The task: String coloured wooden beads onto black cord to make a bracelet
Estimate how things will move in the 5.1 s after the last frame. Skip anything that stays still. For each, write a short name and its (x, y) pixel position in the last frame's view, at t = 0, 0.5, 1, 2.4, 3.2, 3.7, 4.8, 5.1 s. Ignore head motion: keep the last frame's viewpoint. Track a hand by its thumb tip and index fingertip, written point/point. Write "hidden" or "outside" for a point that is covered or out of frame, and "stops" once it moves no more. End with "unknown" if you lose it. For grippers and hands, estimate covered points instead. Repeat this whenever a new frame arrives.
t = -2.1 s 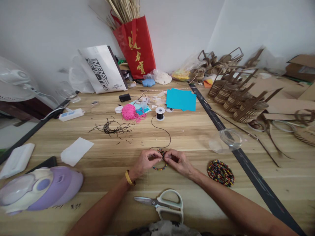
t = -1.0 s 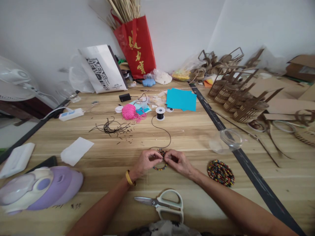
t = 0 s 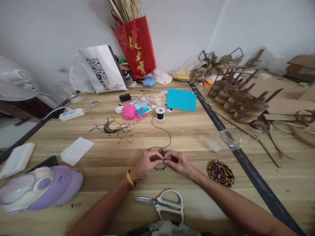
right hand: (163, 161)/(164, 161) (163, 162)/(166, 162) (164, 162)/(165, 161) (165, 162)/(164, 158) (165, 161)/(165, 162) (165, 160)/(164, 161) (167, 156)/(168, 158) (167, 156)/(168, 157)

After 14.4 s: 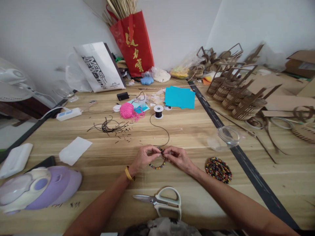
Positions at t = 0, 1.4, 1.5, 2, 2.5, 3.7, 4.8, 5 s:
left hand: (161, 155)/(160, 154) (161, 157)/(162, 155) (161, 156)/(162, 155) (161, 156)/(162, 156) (162, 157)/(163, 156) (163, 156)/(162, 158) (147, 144)/(147, 145) (147, 146)/(148, 147)

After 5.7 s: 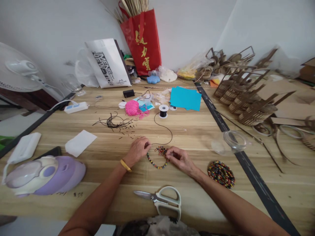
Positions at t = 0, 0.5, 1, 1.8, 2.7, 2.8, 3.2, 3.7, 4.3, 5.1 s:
black cord strung with coloured wooden beads: (157, 166) (158, 166) (156, 167) (158, 168) (158, 166) (158, 166) (158, 165) (159, 164) (161, 166) (154, 160)
left hand: (149, 146)/(150, 148) (153, 145)/(152, 146) (161, 155)/(158, 156) (166, 159)/(163, 161) (165, 155)/(163, 156) (165, 156)/(163, 157) (164, 155)/(162, 156) (166, 156)/(165, 158) (168, 162)/(166, 163) (158, 153)/(155, 154)
right hand: (167, 156)/(167, 157) (166, 157)/(167, 158) (169, 160)/(167, 161) (170, 157)/(169, 158) (170, 156)/(168, 156) (170, 158)/(167, 158) (172, 157)/(168, 156) (170, 162)/(166, 162) (170, 162)/(168, 162) (169, 152)/(165, 149)

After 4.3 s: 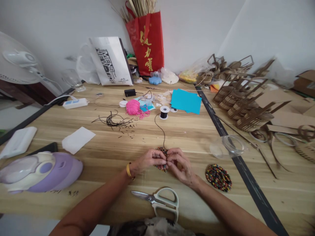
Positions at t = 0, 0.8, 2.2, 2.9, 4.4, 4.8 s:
black cord strung with coloured wooden beads: (161, 167) (154, 160) (146, 155) (152, 163) (160, 173) (160, 173)
left hand: (167, 163)/(165, 164) (159, 154)/(155, 155) (147, 149)/(145, 150) (160, 156)/(156, 157) (161, 160)/(161, 162) (161, 162)/(162, 163)
right hand: (170, 164)/(167, 164) (169, 153)/(165, 150) (154, 154)/(153, 156) (164, 137)/(161, 138) (167, 163)/(167, 148) (165, 162)/(165, 147)

